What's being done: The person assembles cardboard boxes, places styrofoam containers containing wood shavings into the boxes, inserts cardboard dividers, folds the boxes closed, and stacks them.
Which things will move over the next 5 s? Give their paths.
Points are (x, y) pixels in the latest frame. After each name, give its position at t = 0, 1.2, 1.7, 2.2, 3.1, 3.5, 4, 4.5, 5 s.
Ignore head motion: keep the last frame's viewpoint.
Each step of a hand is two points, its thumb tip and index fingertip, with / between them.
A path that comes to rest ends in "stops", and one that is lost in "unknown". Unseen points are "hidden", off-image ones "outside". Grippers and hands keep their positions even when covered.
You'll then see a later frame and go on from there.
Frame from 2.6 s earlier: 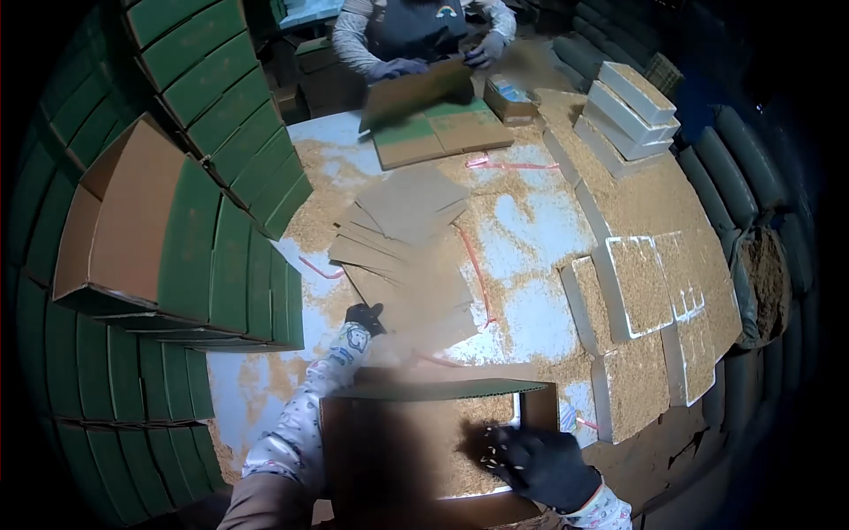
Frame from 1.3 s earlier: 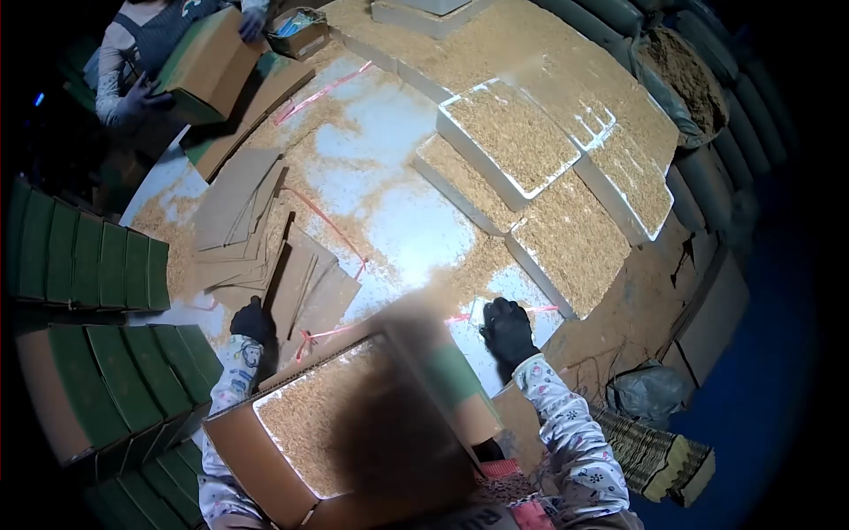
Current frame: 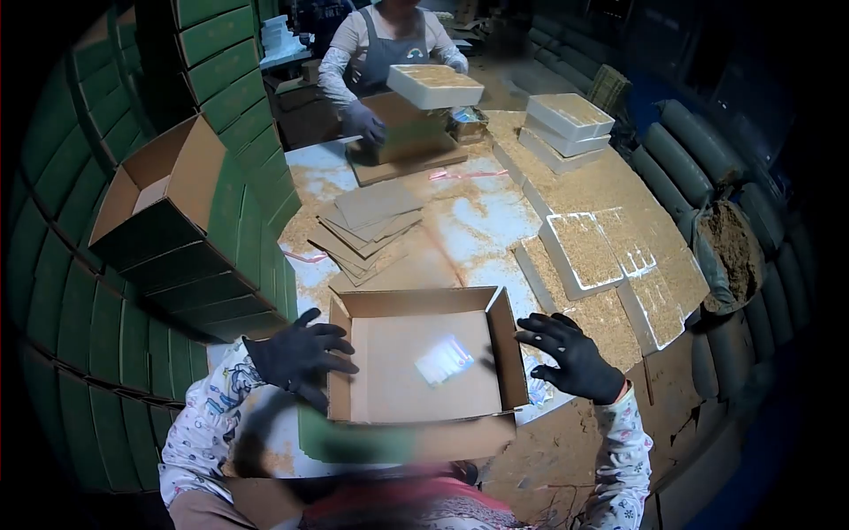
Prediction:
green and brown cardboard box: (422, 364) (189, 156) (152, 155) stops
green and brown cardboard box: hidden (145, 390) (145, 390) (375, 374) (340, 468) (330, 496) (335, 409) (437, 392) (426, 364)
styrofoam container of wood shavings: (600, 329) (600, 329) (600, 329) (600, 329) (600, 329) (600, 329) (600, 329) (600, 329) (592, 348)
left hand: (336, 408)/(363, 376) (132, 250)/(134, 252) (184, 307)/(168, 304) (297, 384)/(275, 372) (370, 460)/(355, 407) (314, 441)/(292, 389) (282, 399)/(283, 367) (331, 374)/(334, 341) (344, 358)/(338, 317)
right hand: (524, 377)/(509, 342) (238, 130)/(238, 133) (328, 260)/(329, 233) (506, 368)/(516, 355) (448, 386)/(425, 367) (365, 360)/(358, 344) (406, 423)/(418, 387) (516, 393)/(521, 371) (588, 390)/(600, 387)

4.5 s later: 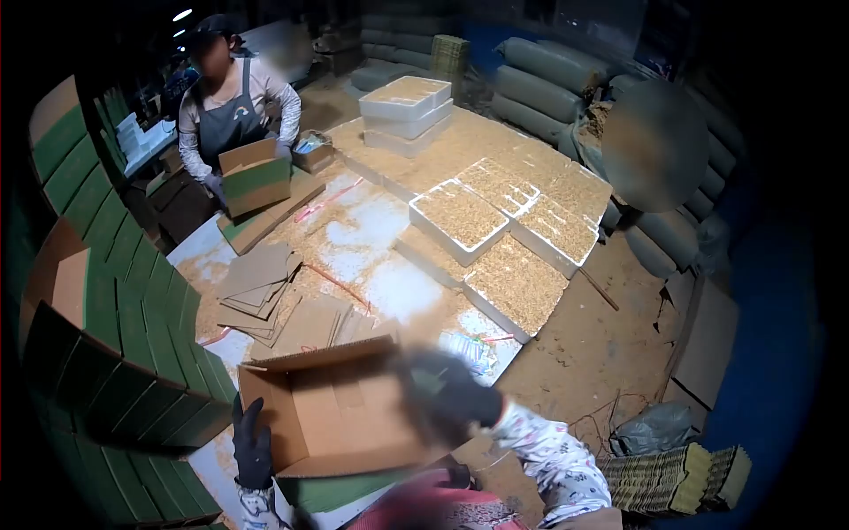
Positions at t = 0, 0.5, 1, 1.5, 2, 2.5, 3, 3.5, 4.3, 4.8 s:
green and brown cardboard box: (338, 413) (333, 392) (333, 395) (364, 393) (364, 393) (364, 393) (364, 393) (364, 393) (364, 393) (355, 390)
styrofoam container of wood shavings: (515, 285) (513, 296) (491, 288) (345, 349) (364, 396) (379, 399) (369, 407) (369, 407) hidden hidden
cardboard divider sheet: hidden hidden hidden hidden hidden (300, 336) (295, 346) (228, 303) (356, 400) (360, 405)
small plastic packet: hidden hidden hidden hidden hidden hidden (462, 330) (448, 340) (380, 378) (379, 386)
left hand: (265, 434)/(253, 404) (267, 416)/(250, 383) (263, 409)/(251, 379) (270, 375)/(284, 362) (299, 424)/(275, 390) (283, 361)/(277, 364) (269, 362)/(272, 370) (214, 335)/(207, 337) (337, 445)/(326, 427) (309, 459)/(317, 424)
right hand: (422, 382)/(413, 361) (529, 336)/(540, 327) (539, 334)/(519, 329) (436, 397)/(424, 371) (439, 407)/(433, 370) (431, 384)/(432, 362) (466, 327)/(468, 317) (451, 344)/(452, 343) (420, 385)/(412, 381) (446, 383)/(412, 341)

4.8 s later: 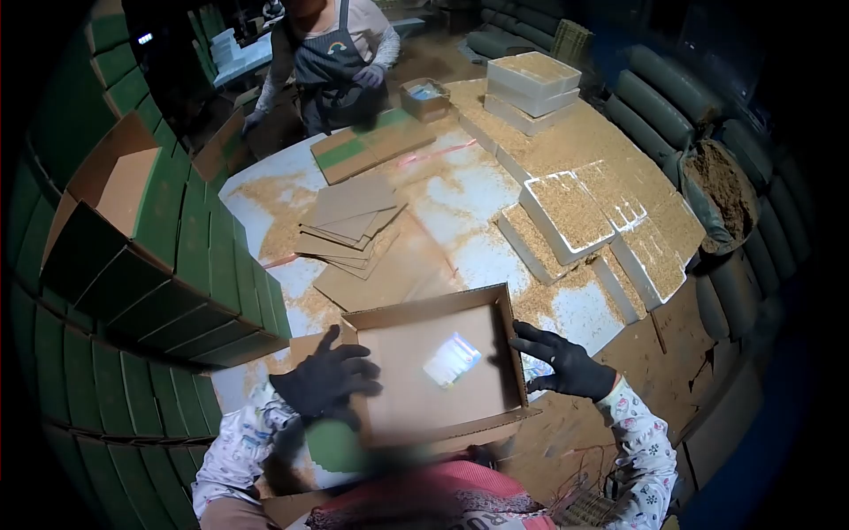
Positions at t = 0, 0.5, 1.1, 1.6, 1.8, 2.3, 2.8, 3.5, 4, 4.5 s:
green and brown cardboard box: (435, 368) (438, 370) (258, 115) (69, 189) (76, 179) stops
green and brown cardboard box: (338, 437) (338, 437) (338, 437) (338, 437) (338, 437) (407, 390) (462, 355) (513, 397) (459, 403) (415, 370)
left hand: (362, 428)/(383, 393) (386, 426)/(362, 391) (44, 316)/(39, 310) (71, 283)/(69, 277) (74, 291)/(72, 284) (340, 435)/(339, 419) (331, 407)/(330, 402) (499, 510)/(476, 468) (457, 417)/(442, 384) (362, 387)/(328, 351)
right hand: (531, 388)/(516, 337) (495, 352)/(510, 327) (351, 137)/(293, 160) (112, 136)/(107, 135) (162, 208)/(164, 182) (509, 370)/(516, 351) (580, 311)/(559, 323) (518, 305)/(481, 276) (458, 382)/(456, 365) (502, 361)/(501, 339)

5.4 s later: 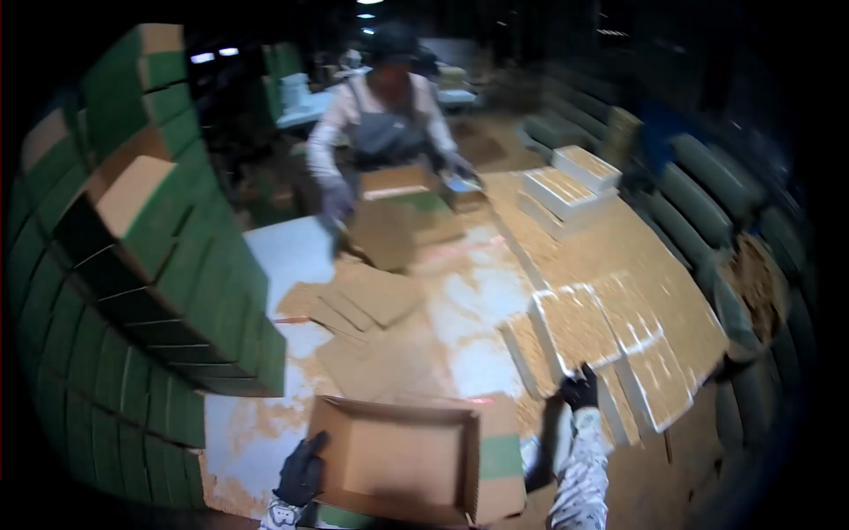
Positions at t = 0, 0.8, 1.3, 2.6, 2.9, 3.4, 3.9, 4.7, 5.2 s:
green and brown cardboard box: (395, 461) (412, 445) (423, 452) stops
styrofoam container of wood shavings: (577, 331) (493, 323) (430, 444) stops
cardboard divider sheet: hidden hidden hidden (327, 341) (327, 358) (344, 370) (391, 372) (398, 379) (408, 340)
left hand: (322, 459)/(322, 435) (335, 439)/(337, 416) (350, 440)/(357, 416) (298, 350)/(291, 340) (315, 368)/(300, 348) (327, 389)/(320, 387) (387, 386)/(382, 383) (414, 364)/(419, 335) (410, 324)/(403, 315)
right hand: (584, 366)/(575, 371) (556, 377)/(558, 354) (503, 489)/(510, 430) (526, 458)/(529, 457) (527, 459)/(527, 456) (522, 461)/(529, 453) (525, 459)/(530, 453) (526, 458)/(531, 457) (537, 450)/(537, 449)

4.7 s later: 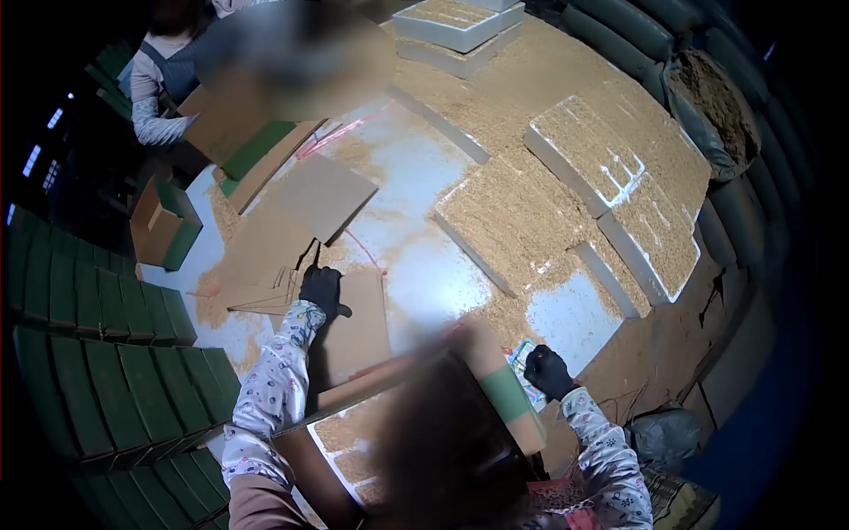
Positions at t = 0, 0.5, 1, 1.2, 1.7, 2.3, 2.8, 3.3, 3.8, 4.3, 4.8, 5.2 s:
green and brown cardboard box: (398, 444) (398, 444) (398, 444) (398, 444) (397, 478) (371, 458) hidden hidden hidden hidden hidden hidden
green and brown cardboard box: (501, 391) (501, 391) (501, 391) (501, 391) (501, 391) (501, 391) (501, 391) (501, 391) (501, 391) (384, 499) outside (354, 517)
cardboard divider sheet: (348, 325) (318, 304) (380, 410) (393, 417) (396, 412) (396, 412) hidden hidden hidden hidden hidden hidden
small plastic packet: (523, 358) (518, 335) (417, 346) (423, 359) (424, 359) (424, 359) hidden hidden hidden hidden hidden hidden
left hand: (348, 313)/(336, 275) (287, 319)/(274, 310) (472, 481)/(469, 472) (403, 509)/(389, 494) (361, 529)/(356, 496) (330, 487)/(312, 457) unknown
right hand: (527, 370)/(533, 367) (537, 358)/(537, 357) (471, 485)/(465, 485) (458, 465)/(452, 459) (497, 490)/(461, 469) (428, 447)/(423, 411) unknown

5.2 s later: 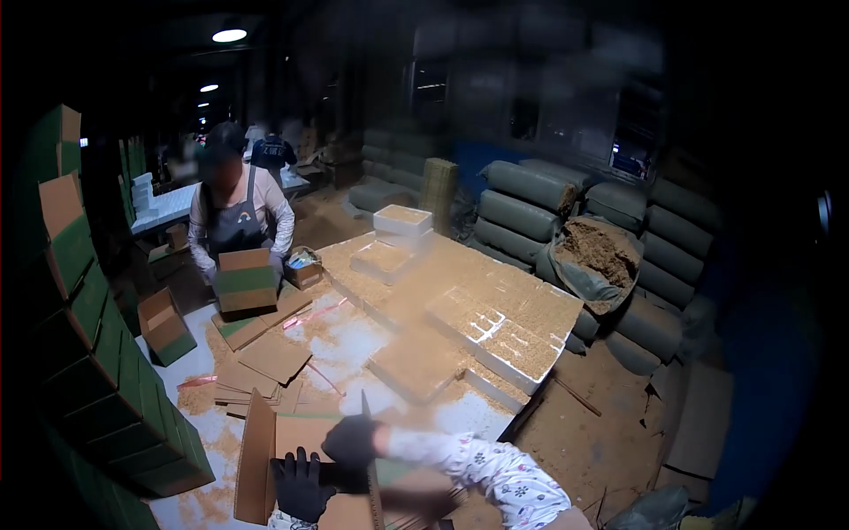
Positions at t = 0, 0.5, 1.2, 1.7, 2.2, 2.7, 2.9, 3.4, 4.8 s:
green and brown cardboard box: (312, 464) (337, 496) (330, 459) (329, 449) (331, 455) (334, 441) (357, 445) stops
styrofoam container of wood shavings: (418, 364) (418, 364) (418, 364) (416, 362) (418, 358) (378, 350) (334, 369) (348, 453) (356, 482)
left hand: (332, 490)/(308, 457) (318, 484)/(284, 435) outside/(349, 519) (272, 462)/(274, 450) (270, 472)/(265, 459) (277, 453)/(272, 437) (270, 425)/(280, 418) (300, 462)/(289, 438) (200, 428)/(186, 418)
right hand: (339, 459)/(341, 450) (303, 427)/(305, 397) (372, 496)/(367, 494) (426, 398)/(427, 400) (416, 383)/(434, 380) (418, 375)/(421, 358) (410, 400)/(395, 369) (417, 458)/(405, 419) (449, 437)/(444, 422)

